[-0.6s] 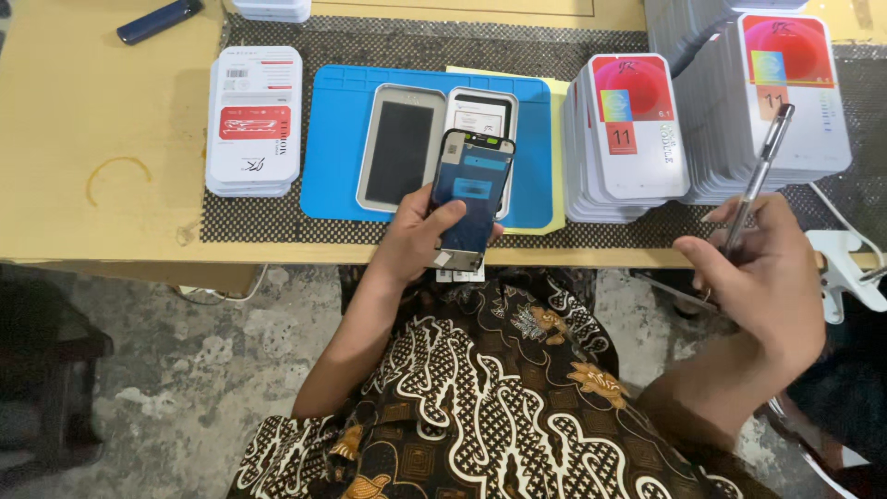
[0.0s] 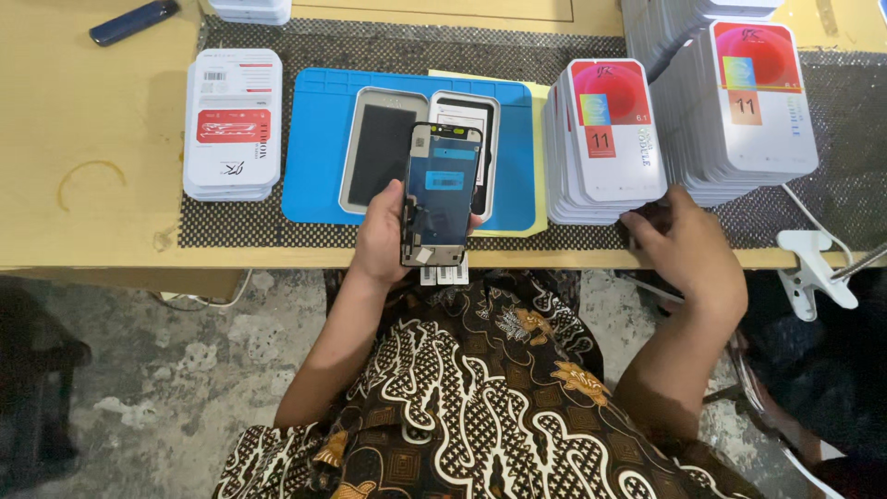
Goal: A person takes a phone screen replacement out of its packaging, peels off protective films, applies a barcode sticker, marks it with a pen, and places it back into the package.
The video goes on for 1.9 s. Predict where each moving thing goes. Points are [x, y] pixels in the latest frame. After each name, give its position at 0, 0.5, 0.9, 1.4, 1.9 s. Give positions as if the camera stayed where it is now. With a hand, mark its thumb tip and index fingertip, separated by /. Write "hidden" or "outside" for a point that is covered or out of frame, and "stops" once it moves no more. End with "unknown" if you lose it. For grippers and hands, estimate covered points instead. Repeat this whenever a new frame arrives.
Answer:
phone replacement screen: [441, 194] [431, 149] [456, 128] [462, 141] [454, 152]
silver and black pen: [673, 209] [638, 218] [613, 225] stops
left hand: [397, 188]/[459, 187] [429, 169]/[418, 111] [435, 155]/[431, 100] [432, 163]/[440, 125] [435, 176]/[437, 157]
right hand: [628, 226]/[655, 225] [481, 273]/[487, 181] [479, 188]/[478, 144] [472, 197]/[480, 144] [470, 203]/[459, 166]

